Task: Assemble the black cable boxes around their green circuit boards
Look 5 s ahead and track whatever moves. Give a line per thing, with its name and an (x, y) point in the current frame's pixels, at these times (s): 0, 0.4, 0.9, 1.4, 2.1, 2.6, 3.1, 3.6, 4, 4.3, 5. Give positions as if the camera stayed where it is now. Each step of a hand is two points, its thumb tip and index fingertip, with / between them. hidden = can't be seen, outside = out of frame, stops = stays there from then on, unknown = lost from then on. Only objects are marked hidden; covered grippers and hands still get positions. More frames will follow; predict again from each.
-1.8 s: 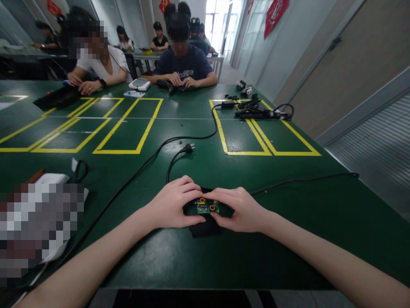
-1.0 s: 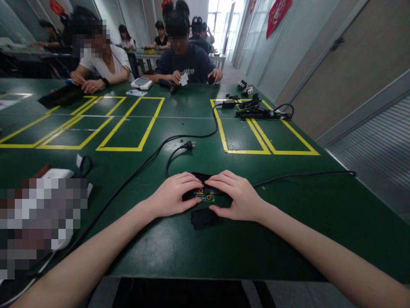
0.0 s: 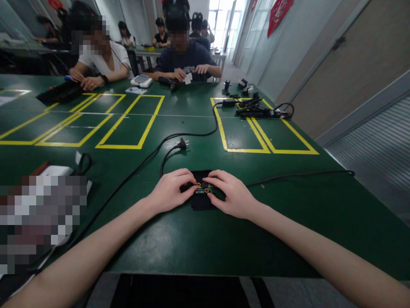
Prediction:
green circuit board with black power cable: (202, 188) (201, 187) (203, 186) (204, 189) (205, 200) (203, 197) (205, 194) (205, 194) (206, 193) (206, 193) (208, 198)
black cable box lid: (202, 175) (201, 174) (201, 174) (201, 174) (201, 174) (201, 174) (201, 174) (201, 174) (201, 174) (201, 174) (207, 182)
left hand: (195, 186)/(196, 188) (194, 182)/(192, 186) (193, 184)/(193, 186) (193, 185)/(193, 188) (190, 200)/(193, 199) (190, 196)/(192, 197) (191, 192)/(194, 195) (193, 194)/(193, 197) (194, 194)/(189, 201) (198, 197)/(194, 198) (205, 205)/(206, 192)
right hand: (210, 193)/(201, 183) (210, 189)/(204, 175) (214, 188)/(204, 182) (214, 190)/(207, 187) (220, 195)/(219, 196) (219, 193)/(218, 194) (221, 193)/(218, 193) (221, 194)/(218, 195) (222, 194)/(221, 199) (220, 182)/(214, 182) (216, 181)/(206, 176)

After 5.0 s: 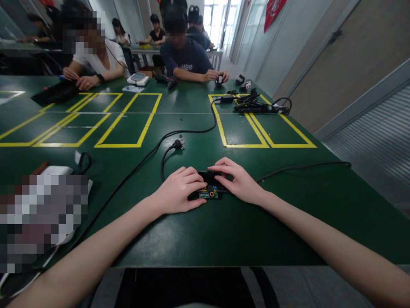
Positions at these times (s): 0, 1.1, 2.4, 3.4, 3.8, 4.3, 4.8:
black cable box lid: (208, 178) (208, 190) (209, 192) (209, 191) (208, 189) (205, 185) (207, 185)
left hand: (205, 201)/(207, 188) (202, 202)/(205, 189) (198, 196)/(199, 192) (207, 199)/(208, 184) (206, 197)/(206, 183) (208, 194)/(205, 189) (204, 196)/(201, 183)
right hand: (216, 177)/(206, 173) (220, 197)/(223, 195) (211, 202)/(204, 187) (211, 199)/(210, 189) (211, 196)/(210, 189) (218, 190)/(205, 182) (211, 194)/(205, 183)

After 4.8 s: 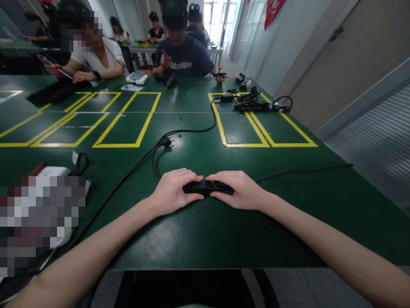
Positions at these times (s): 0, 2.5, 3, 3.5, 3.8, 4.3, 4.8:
green circuit board with black power cable: hidden hidden hidden (288, 140) (292, 140) (281, 142) (272, 143)
black cable box bottom shell: (206, 191) hidden hidden (286, 145) (283, 143) (271, 145) (260, 146)
left hand: (203, 197)/(201, 183) (201, 189)/(207, 176) (200, 189)/(207, 177) (199, 188)/(207, 177) (199, 189)/(207, 179) stops

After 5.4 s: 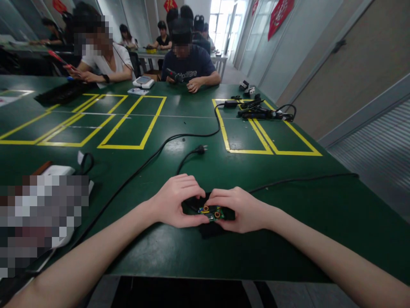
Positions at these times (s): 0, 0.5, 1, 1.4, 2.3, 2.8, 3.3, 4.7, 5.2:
green circuit board with black power cable: (211, 213) (211, 201) (210, 199) (209, 198) (209, 189) (208, 187) (208, 187) (211, 197) (210, 195)
black cable box bottom shell: (210, 229) (212, 221) (213, 219) (212, 213) (209, 203) stops
black cable box lid: (194, 204) (200, 186) (201, 178) (198, 177) (204, 174) stops
left hand: (210, 220)/(204, 202) (205, 213)/(202, 187) (206, 207)/(204, 175) (198, 194)/(203, 168) (195, 191)/(210, 178) (193, 189)/(194, 188) (193, 189)/(193, 189) (193, 199)/(194, 200) (193, 196)/(195, 195)
right hand: (217, 218)/(206, 208) (215, 208)/(205, 195) (217, 204)/(208, 195) (216, 204)/(207, 192) (215, 195)/(204, 181) (215, 192)/(208, 182) (220, 186)/(210, 184) (225, 194)/(224, 195) (224, 197)/(224, 194)

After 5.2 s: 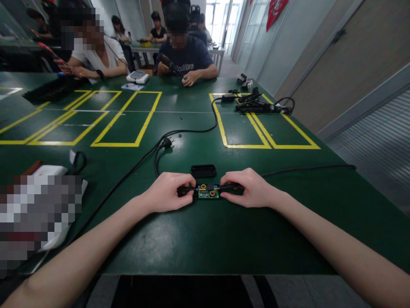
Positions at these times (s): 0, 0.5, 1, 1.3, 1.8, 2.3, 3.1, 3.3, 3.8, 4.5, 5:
black cable box lid: (204, 170) (204, 170) (204, 170) (204, 170) (204, 170) (204, 172) (206, 173) (206, 173) (207, 184) (208, 185) (209, 188)
left hand: (191, 192)/(192, 192) (190, 188)/(193, 189) (192, 187)/(193, 192) (193, 187)/(193, 192) (192, 188)/(194, 190) (197, 198)/(198, 179) (196, 197)/(199, 181) (196, 197)/(199, 181) (195, 197)/(194, 181) (198, 196)/(202, 179) (201, 194)/(202, 186)
right hand: (222, 193)/(222, 190) (220, 186)/(218, 186) (220, 194)/(221, 189) (219, 194)/(224, 191) (219, 194)/(221, 190) (216, 179)/(209, 176) (217, 178)/(208, 169) (217, 179)/(209, 169) (218, 181)/(215, 183) (211, 195)/(202, 182) (209, 197)/(206, 187)

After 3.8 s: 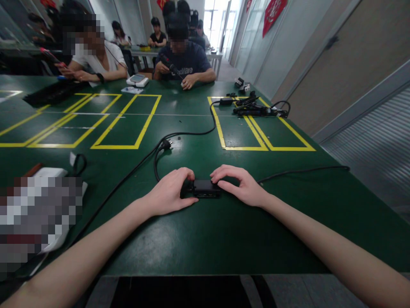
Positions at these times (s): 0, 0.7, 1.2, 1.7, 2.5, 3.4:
left hand: (194, 199)/(193, 183) (197, 197)/(201, 181) (200, 195)/(201, 188) (204, 198)/(204, 187) (208, 196)/(204, 184) (205, 197)/(199, 185)
right hand: (216, 183)/(213, 185) (210, 196)/(201, 184) (208, 199)/(205, 188) (207, 200)/(205, 189) (213, 194)/(204, 180) (211, 196)/(210, 190)

